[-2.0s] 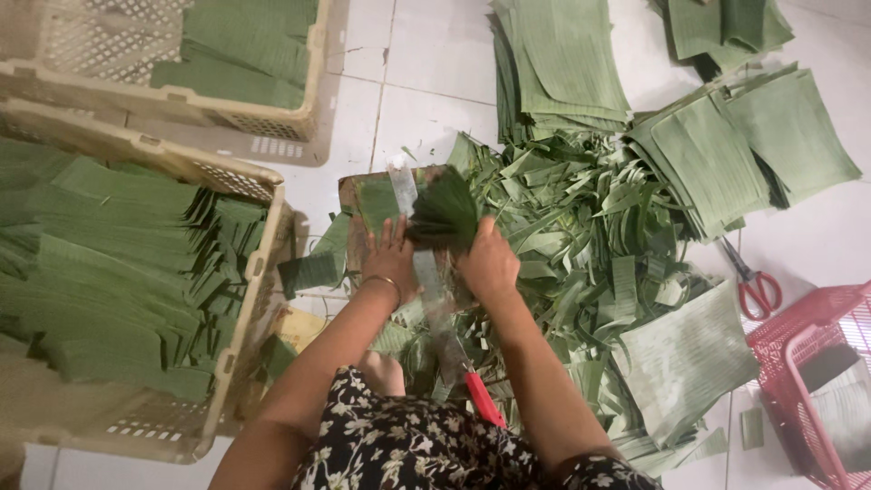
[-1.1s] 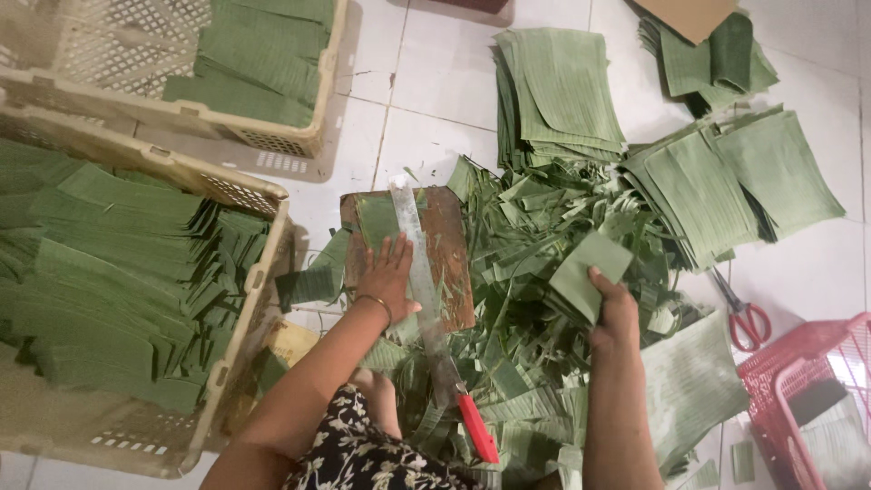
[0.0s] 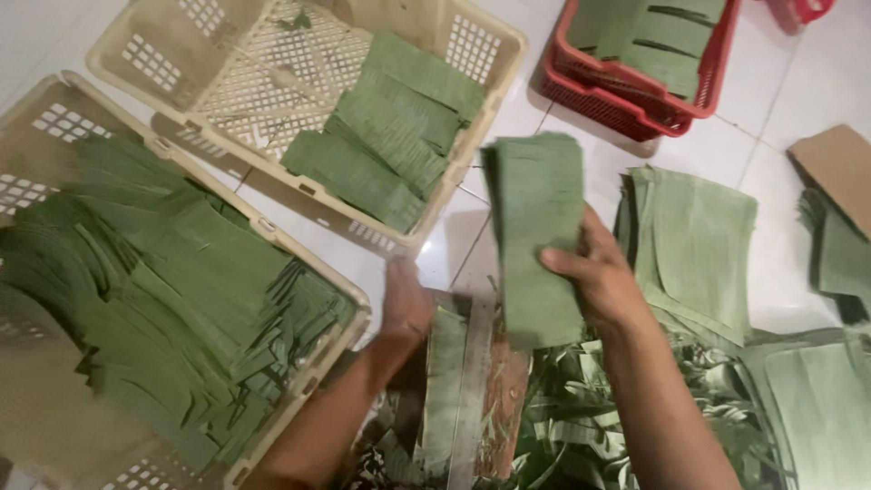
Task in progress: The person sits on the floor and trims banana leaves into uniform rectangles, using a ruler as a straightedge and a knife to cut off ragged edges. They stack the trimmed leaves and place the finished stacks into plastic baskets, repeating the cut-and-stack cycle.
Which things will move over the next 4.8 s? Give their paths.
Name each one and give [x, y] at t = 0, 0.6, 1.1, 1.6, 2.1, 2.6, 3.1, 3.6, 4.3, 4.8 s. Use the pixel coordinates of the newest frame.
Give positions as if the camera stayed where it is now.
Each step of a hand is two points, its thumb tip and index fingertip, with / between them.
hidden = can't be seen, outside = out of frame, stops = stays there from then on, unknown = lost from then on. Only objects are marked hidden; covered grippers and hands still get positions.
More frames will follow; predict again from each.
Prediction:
stack of trimmed rectangular leaves: [536, 238] [504, 239] [548, 266] [504, 204] [400, 103] [401, 122] [400, 125] [403, 118] [416, 106] [416, 106]
beige plastic basket: [313, 109] [369, 114] [432, 169] stops
left hand: [419, 280]/[408, 259] [453, 293]/[449, 274] [529, 297]/[553, 279] [474, 170]/[484, 155] [388, 77]/[385, 101] [412, 135]/[369, 121] [396, 107]/[384, 108] [371, 115]/[391, 108] outside outside
right hand: [540, 255]/[548, 196] [543, 244]/[509, 213] [580, 280]/[566, 237] [648, 258]/[647, 246] [551, 306]/[582, 283] [548, 325]/[584, 299] [546, 329]/[582, 304] [544, 330]/[583, 303] [546, 281]/[579, 255] [531, 423]/[546, 413]

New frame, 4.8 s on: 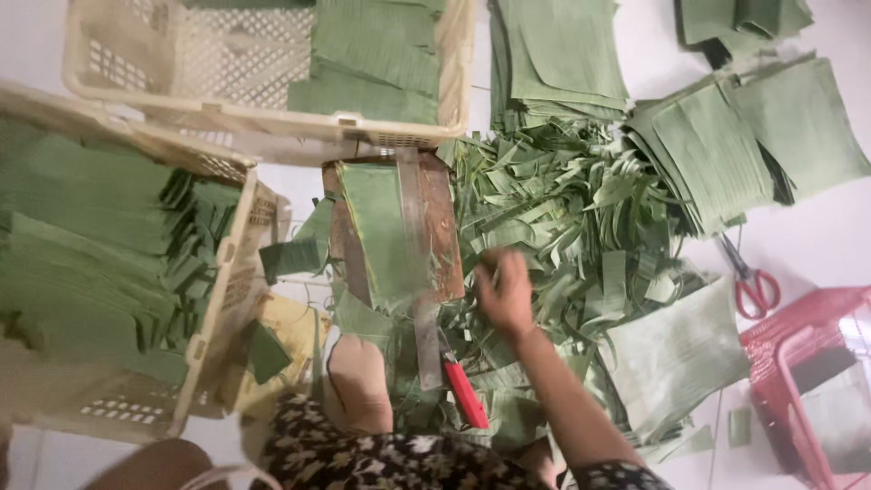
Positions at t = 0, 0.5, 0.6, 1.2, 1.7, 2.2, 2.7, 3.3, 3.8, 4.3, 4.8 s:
narrow stack of leaf strips: [380, 234] [379, 215] [384, 219] [390, 230] [391, 232] [393, 235] [427, 254] [412, 238] [403, 238] stops
metal ruler: [419, 269] [427, 253] [462, 247] [459, 195] [459, 195] [459, 195] [459, 195] [459, 195] [459, 195] [484, 245] [418, 271]
left hand: [431, 420]/[453, 417] [395, 255]/[405, 241] [397, 261]/[406, 249] [412, 278]/[413, 258] [414, 284]/[413, 258] [413, 280]/[413, 250] [387, 260]/[385, 236] [382, 176]/[398, 150] [392, 243]/[395, 225] [392, 235]/[355, 199] [394, 249]/[399, 206]
right hand: [477, 266]/[487, 252] [433, 319]/[447, 289] [479, 312]/[492, 285] [377, 214]/[361, 162] [388, 214]/[362, 179] [398, 211]/[382, 200] [456, 264]/[451, 237] [437, 275]/[445, 262] [449, 284]/[458, 276] [514, 295]/[521, 291] [436, 319]/[437, 325]

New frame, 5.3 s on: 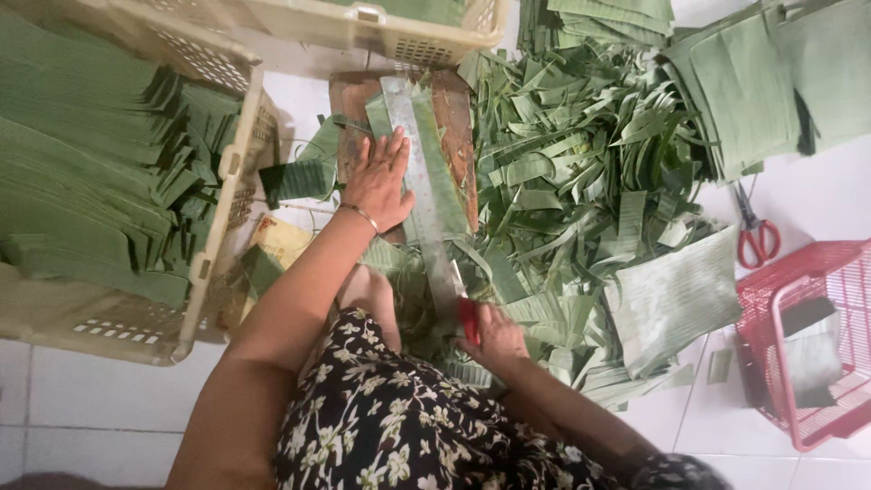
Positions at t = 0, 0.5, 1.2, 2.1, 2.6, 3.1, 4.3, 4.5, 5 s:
red-handled knife: [467, 316] [493, 271] [437, 142] [441, 205] [469, 197] [419, 113] [437, 148] [416, 115] [416, 118]
left hand: [409, 195]/[403, 137] [419, 217]/[420, 145] [416, 213]/[399, 136] [411, 211]/[395, 139] [412, 206]/[398, 137] [414, 214]/[398, 143] stops
right hand: [462, 333]/[483, 312] [475, 289]/[485, 277] [431, 164]/[448, 146] [433, 223]/[446, 211] [460, 226]/[470, 204] [411, 126]/[428, 121] [432, 170]/[445, 154] [409, 130]/[426, 127] [409, 134]/[425, 128]

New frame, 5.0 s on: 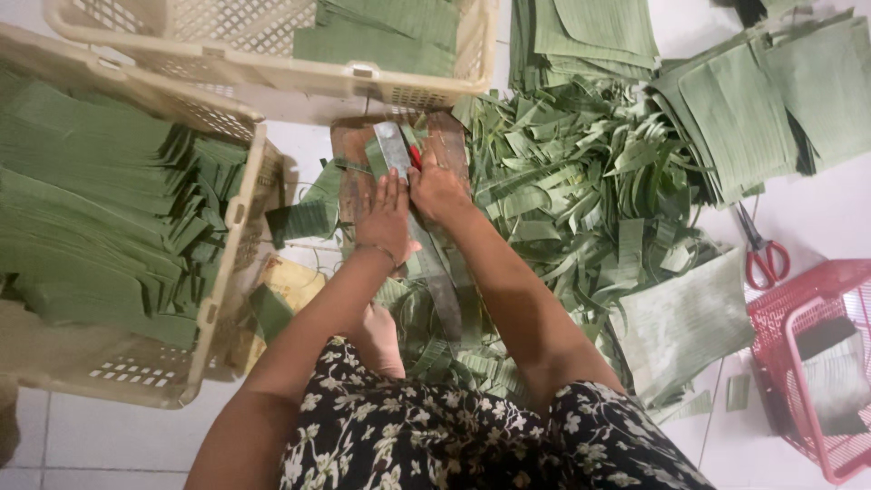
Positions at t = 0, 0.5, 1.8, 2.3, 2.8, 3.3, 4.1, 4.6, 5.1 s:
loose rectangular leaf piece: hidden hidden hidden hidden hidden hidden [470, 228] [453, 244] [456, 240]
metal ruler: [422, 234] [426, 236] [426, 234] [422, 216] [459, 213] [453, 189] [435, 155] stops
red-handled knife: [415, 157] [486, 315] [490, 214] [507, 257] stops
left hand: [417, 245]/[399, 180] [418, 243]/[400, 176] [414, 248]/[397, 178] [400, 211]/[396, 183] [393, 180]/[373, 127] [395, 153]/[393, 143] [397, 175]/[369, 143] [391, 167]/[386, 147] [433, 208]/[430, 205]
right hand: [410, 170]/[426, 163] [481, 326]/[488, 308] [477, 229]/[486, 222] [440, 283]/[452, 258] [467, 275]/[475, 258] [473, 239]/[482, 213] [472, 229]/[480, 203] [452, 248]/[471, 204] [456, 248]/[466, 212]

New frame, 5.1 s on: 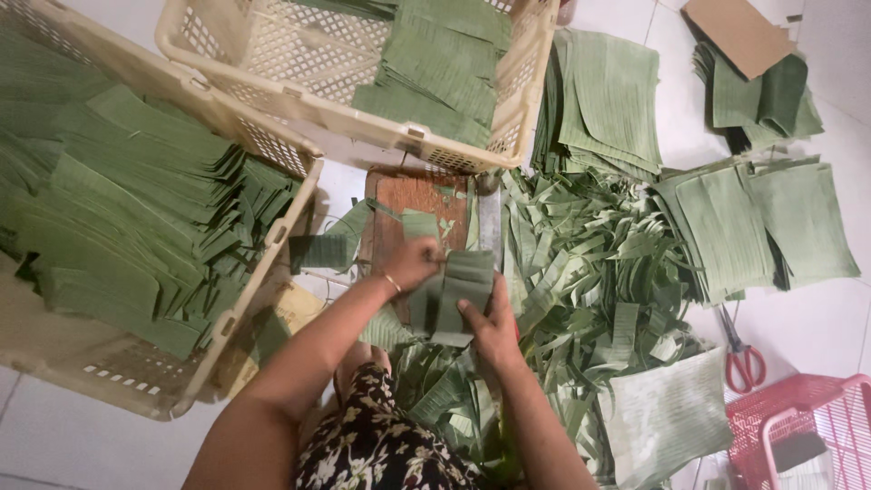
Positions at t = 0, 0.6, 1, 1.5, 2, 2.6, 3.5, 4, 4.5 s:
loose rectangular leaf piece: [460, 297] [482, 277] [468, 278] [338, 186] [368, 272] [165, 241] hidden hidden hidden
left hand: [442, 263]/[440, 260] [472, 258]/[477, 262] [478, 278]/[462, 247] [334, 203]/[303, 168] [356, 251]/[341, 220] [153, 241]/[99, 227] [265, 424]/[310, 392] [221, 447]/[221, 450] [395, 300]/[395, 270]
right hand: [461, 305]/[475, 272] [484, 289]/[510, 262] [498, 279]/[515, 258] [501, 288]/[515, 272] [443, 267]/[441, 240] [403, 282]/[407, 249] [702, 405]/[709, 355] outside [552, 469]/[528, 455]

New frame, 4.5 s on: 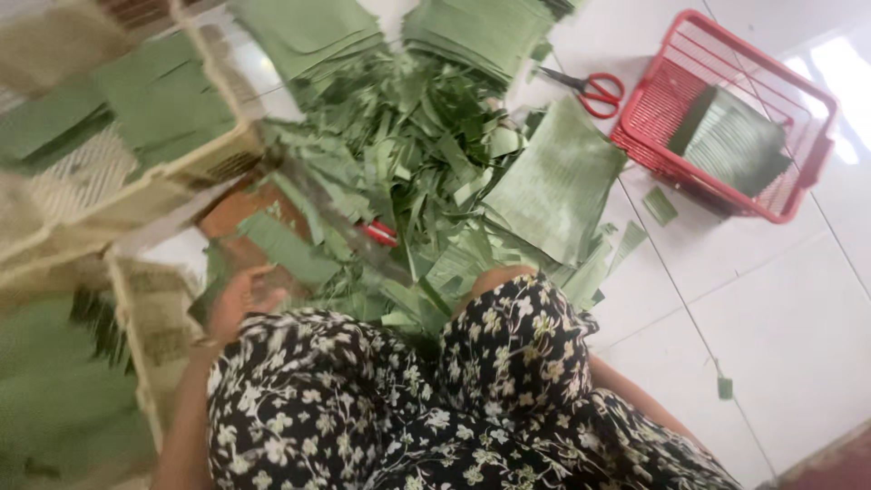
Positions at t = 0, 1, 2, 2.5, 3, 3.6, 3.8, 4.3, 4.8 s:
stack of large banana leaf sheets: [310, 34] [310, 34] [310, 34] [310, 34] [310, 34] [302, 45] [304, 52] [304, 58] [301, 50]
left hand: [284, 289]/[273, 270] [324, 290]/[306, 263] [124, 345]/[85, 345] [325, 190]/[321, 149] [337, 205]/[321, 175] [338, 227]/[323, 192] stops
right hand: [482, 297]/[464, 303] [611, 181]/[631, 162] [559, 153]/[571, 132] outside [376, 20]/[388, 20] [356, 89]/[359, 59] [365, 89]/[383, 57] [365, 92]/[368, 67] [355, 89]/[380, 53]

